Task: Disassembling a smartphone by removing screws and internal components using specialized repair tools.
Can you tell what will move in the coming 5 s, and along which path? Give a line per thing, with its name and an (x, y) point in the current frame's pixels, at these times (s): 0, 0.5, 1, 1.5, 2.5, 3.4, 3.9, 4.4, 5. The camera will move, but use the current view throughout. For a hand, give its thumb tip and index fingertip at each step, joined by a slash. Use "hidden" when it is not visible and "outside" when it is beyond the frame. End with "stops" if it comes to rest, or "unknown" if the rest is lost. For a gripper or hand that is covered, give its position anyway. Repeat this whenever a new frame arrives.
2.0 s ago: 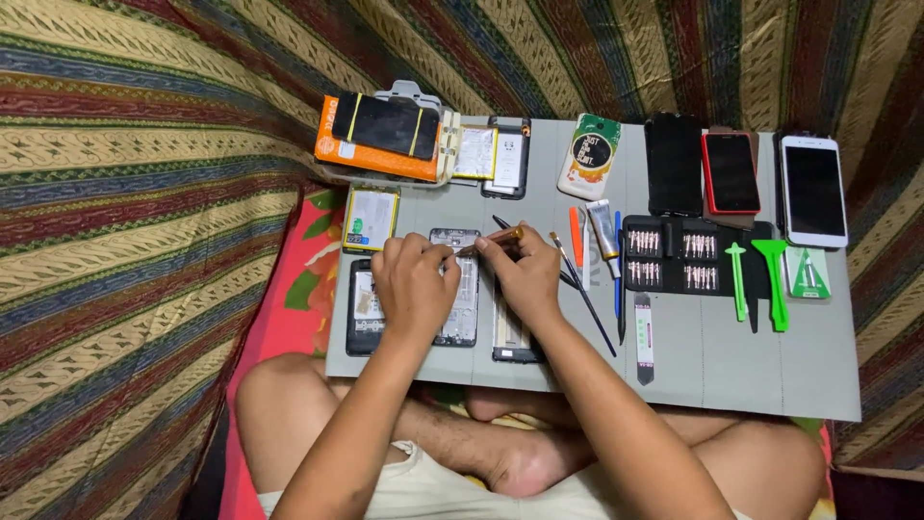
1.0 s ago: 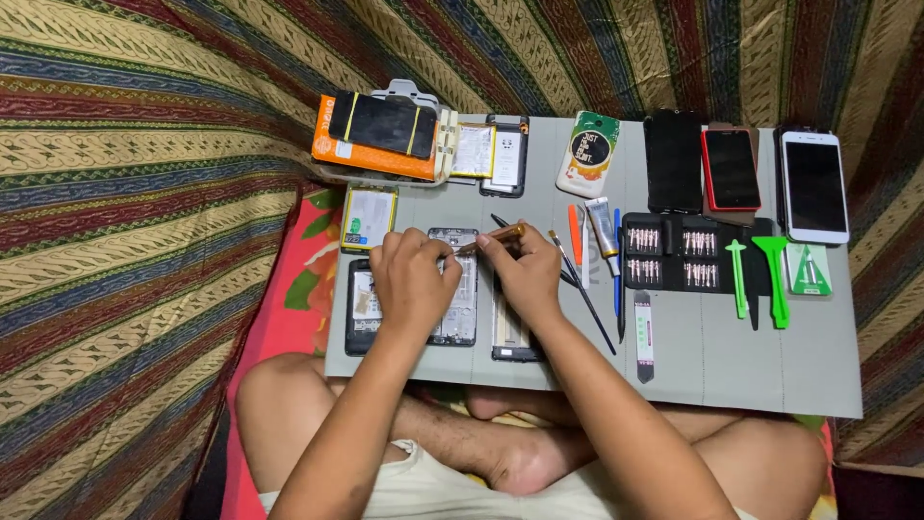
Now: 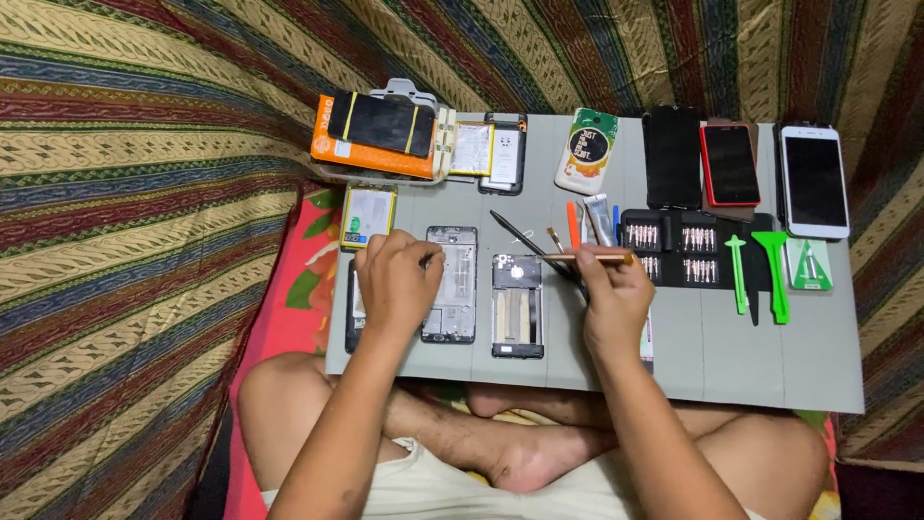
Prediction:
copper precision screwdriver: (589, 259) (578, 294) (472, 313) (515, 357) (496, 343) (413, 339) stops
metal tweezers: (583, 224) (583, 224) (583, 224) (583, 224) (584, 232) (491, 305) (469, 289) stops
left hand: (435, 259)/(436, 255) (437, 281)/(442, 276) (475, 325)/(486, 322) (522, 366)/(525, 361) (505, 356)/(504, 351) (425, 329)/(422, 331) stops
right hand: (582, 251)/(587, 255) (572, 300)/(577, 283) (578, 338)/(590, 311) (645, 315)/(651, 304) (587, 253)/(590, 260) (479, 296)/(481, 293) (474, 291)/(474, 287) stops

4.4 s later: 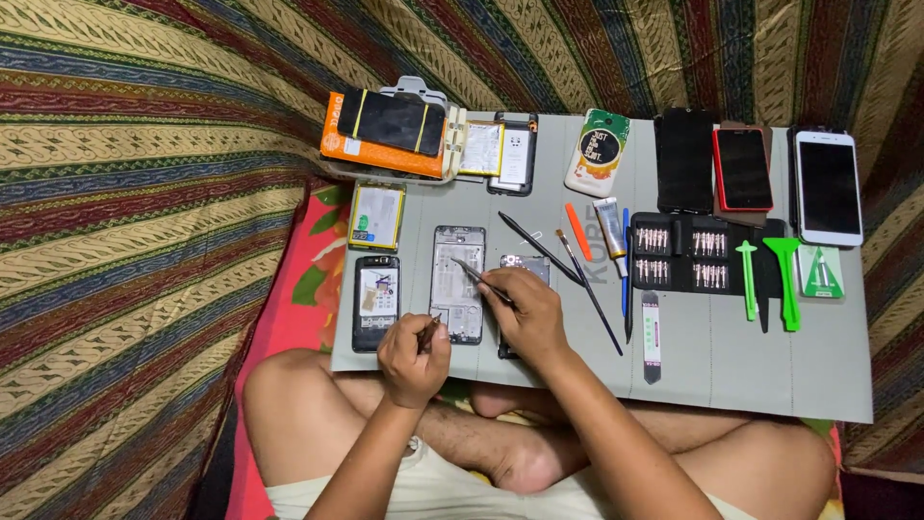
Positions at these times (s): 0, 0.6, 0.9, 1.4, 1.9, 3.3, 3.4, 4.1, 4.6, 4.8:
copper precision screwdriver: (429, 331) (430, 331) (430, 331) (428, 331) (505, 363) (477, 312) (453, 317) (446, 327) (464, 327) (474, 328)
metal tweezers: (487, 285) (489, 285) (491, 283) (589, 245) (614, 298) (553, 332) (516, 336) (520, 359) (538, 366) (546, 371)
black pointed spudger: (540, 247) (540, 247) (540, 247) (540, 247) (540, 247) (540, 247) (543, 249) (596, 241) (616, 266) (613, 258)
left hand: (441, 324)/(435, 327) (442, 324)/(438, 326) (441, 325)/(436, 326) (440, 325)/(436, 327) (518, 363)/(514, 354) (499, 312)/(503, 306) (475, 319)/(480, 310) (467, 331)/(471, 324) (486, 331)/(488, 326) (495, 335)/(497, 330)
right hand: (483, 284)/(483, 283) (483, 284)/(484, 280) (487, 282)/(487, 280) (620, 246)/(595, 236) (602, 303)/(606, 285) (607, 278)/(585, 273) (568, 255)/(562, 250) (611, 277)/(608, 276) (623, 311)/(625, 309) (616, 286)/(616, 283)

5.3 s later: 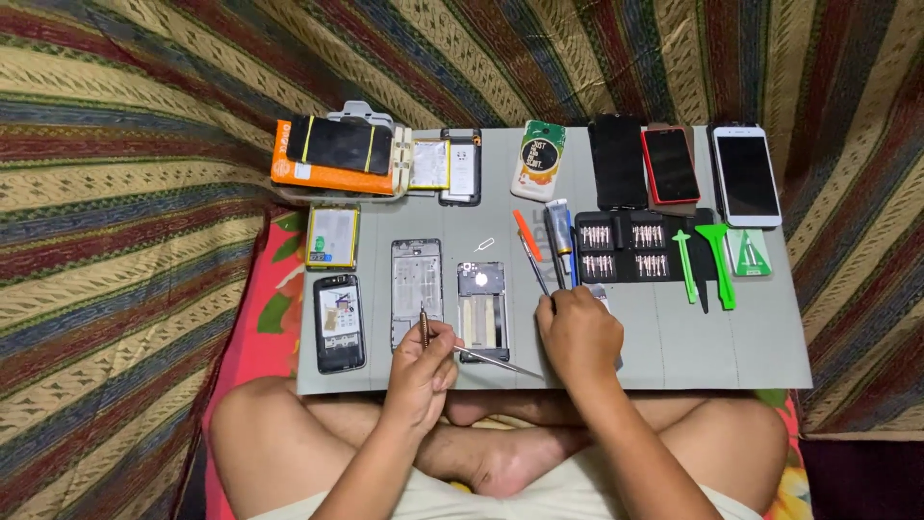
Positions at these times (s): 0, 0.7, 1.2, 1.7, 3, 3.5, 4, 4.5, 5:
copper precision screwdriver: (423, 329) (406, 254) (405, 260) (401, 267) (385, 277) (416, 281) (461, 296) (525, 281) (514, 267)
metal tweezers: (495, 361) (482, 281) (482, 292) (475, 297) (453, 303) (490, 314) (500, 329) (613, 299) (622, 298)
black pointed spudger: (556, 251) (539, 236) (551, 252) stops
left hand: (446, 333)/(446, 329) (431, 252)/(429, 251) (430, 262)/(428, 261) (425, 268)/(423, 266) (409, 278)/(407, 277) (442, 281)/(439, 279) (476, 294)/(487, 303) (538, 291)/(522, 293) (504, 274)/(525, 268)
right hand: (548, 299)/(558, 303) (537, 266)/(544, 267) (533, 252)/(540, 251) (531, 247)/(541, 262) (587, 271)/(590, 276) (577, 284)/(573, 287) (520, 336)/(499, 351) (624, 307)/(605, 313) (626, 315)/(614, 308)

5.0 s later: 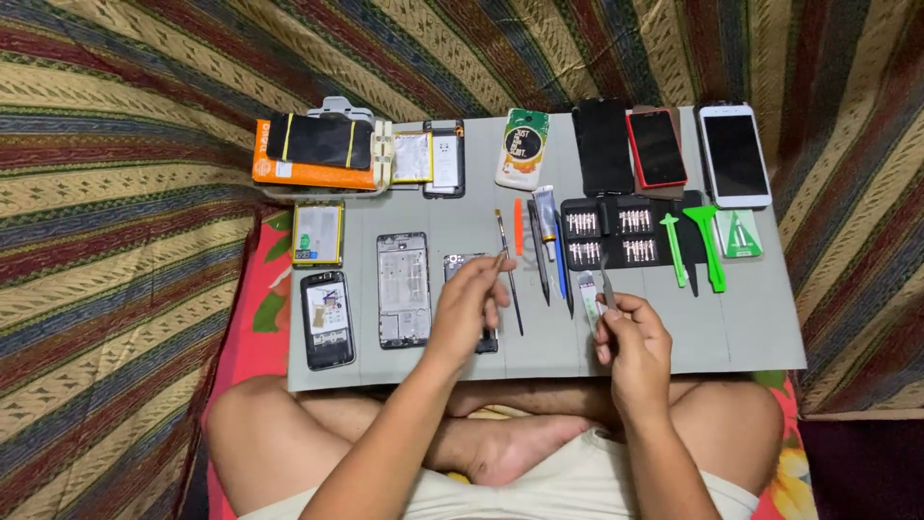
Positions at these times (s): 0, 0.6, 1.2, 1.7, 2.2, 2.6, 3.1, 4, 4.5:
copper precision screwdriver: (498, 264) (351, 325) (394, 330) (399, 339) (439, 353) (491, 320) (505, 318) (472, 248) (448, 250)
metal tweezers: (608, 292) (560, 305) (571, 307) (536, 287) (528, 283) (522, 280) (522, 280) hidden hidden
left hand: (488, 272)/(511, 265) (350, 335)/(354, 315) (393, 343)/(401, 322) (401, 355)/(404, 330) (437, 353)/(429, 340) (462, 341)/(465, 327) (472, 362)/(476, 329) (484, 374)/(481, 345) (425, 301)/(419, 265)
right hand: (613, 309)/(601, 302) (551, 314)/(562, 301) (566, 309)/(577, 306) (543, 302)/(544, 283) (530, 308)/(539, 279) (503, 346)/(513, 317) (500, 325)/(490, 320) (458, 257)/(462, 257) (443, 259)/(448, 259)

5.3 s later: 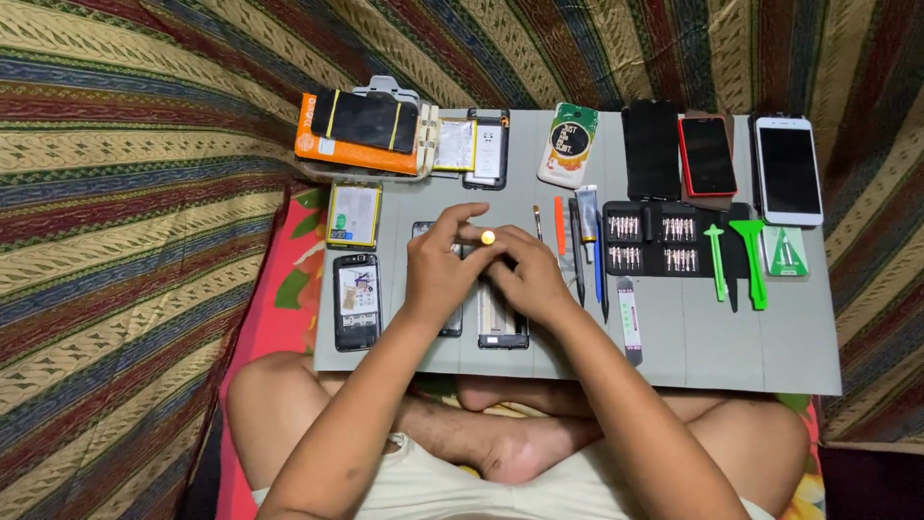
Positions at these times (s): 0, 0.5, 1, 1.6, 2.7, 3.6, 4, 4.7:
copper precision screwdriver: (487, 240) (491, 229) (481, 231) (503, 227) (481, 302) (457, 307) (428, 305) (410, 296)
metal tweezers: hidden hidden hidden hidden hidden (571, 285) (467, 291) (438, 264)
left hand: (501, 249)/(485, 208) (490, 237)/(501, 211) (493, 242)/(484, 230) (470, 259)/(470, 253) (481, 328)/(493, 335) (444, 347)/(465, 354) (420, 351)/(440, 351) (402, 336)/(420, 342)
right hand: (488, 261)/(476, 253) (487, 259)/(482, 246) (490, 252)/(486, 248) (486, 244)/(488, 244) (486, 278)/(475, 261) (581, 297)/(574, 292) (470, 289)/(461, 298) (448, 271)/(450, 261)

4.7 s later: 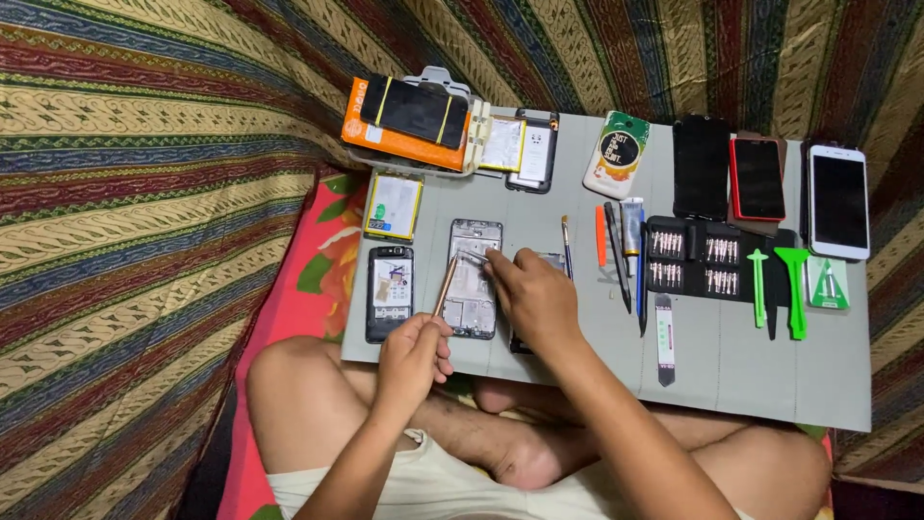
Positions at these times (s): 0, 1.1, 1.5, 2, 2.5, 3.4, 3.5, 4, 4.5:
copper precision screwdriver: (443, 289) (446, 287) (449, 287) (449, 287) (448, 287) (444, 285) (444, 285) (446, 286) (494, 314)
metal tweezers: (481, 261) (488, 256) (482, 260) (481, 261) (481, 259) (481, 257) (481, 255) (545, 277) (610, 301)
left hand: (432, 329)/(449, 337) (434, 328)/(451, 334) (438, 326)/(453, 335) (437, 326)/(453, 335) (437, 328)/(453, 335) (433, 328)/(450, 334) (433, 328)/(449, 334) (435, 330)/(454, 336) (476, 356)/(492, 366)
right hand: (489, 269)/(490, 258) (496, 264)/(499, 254) (492, 267)/(496, 256) (494, 266)/(497, 259) (494, 267)/(496, 258) (494, 266)/(494, 256) (492, 263)/(494, 255) (522, 246)/(523, 236) (618, 315)/(627, 308)

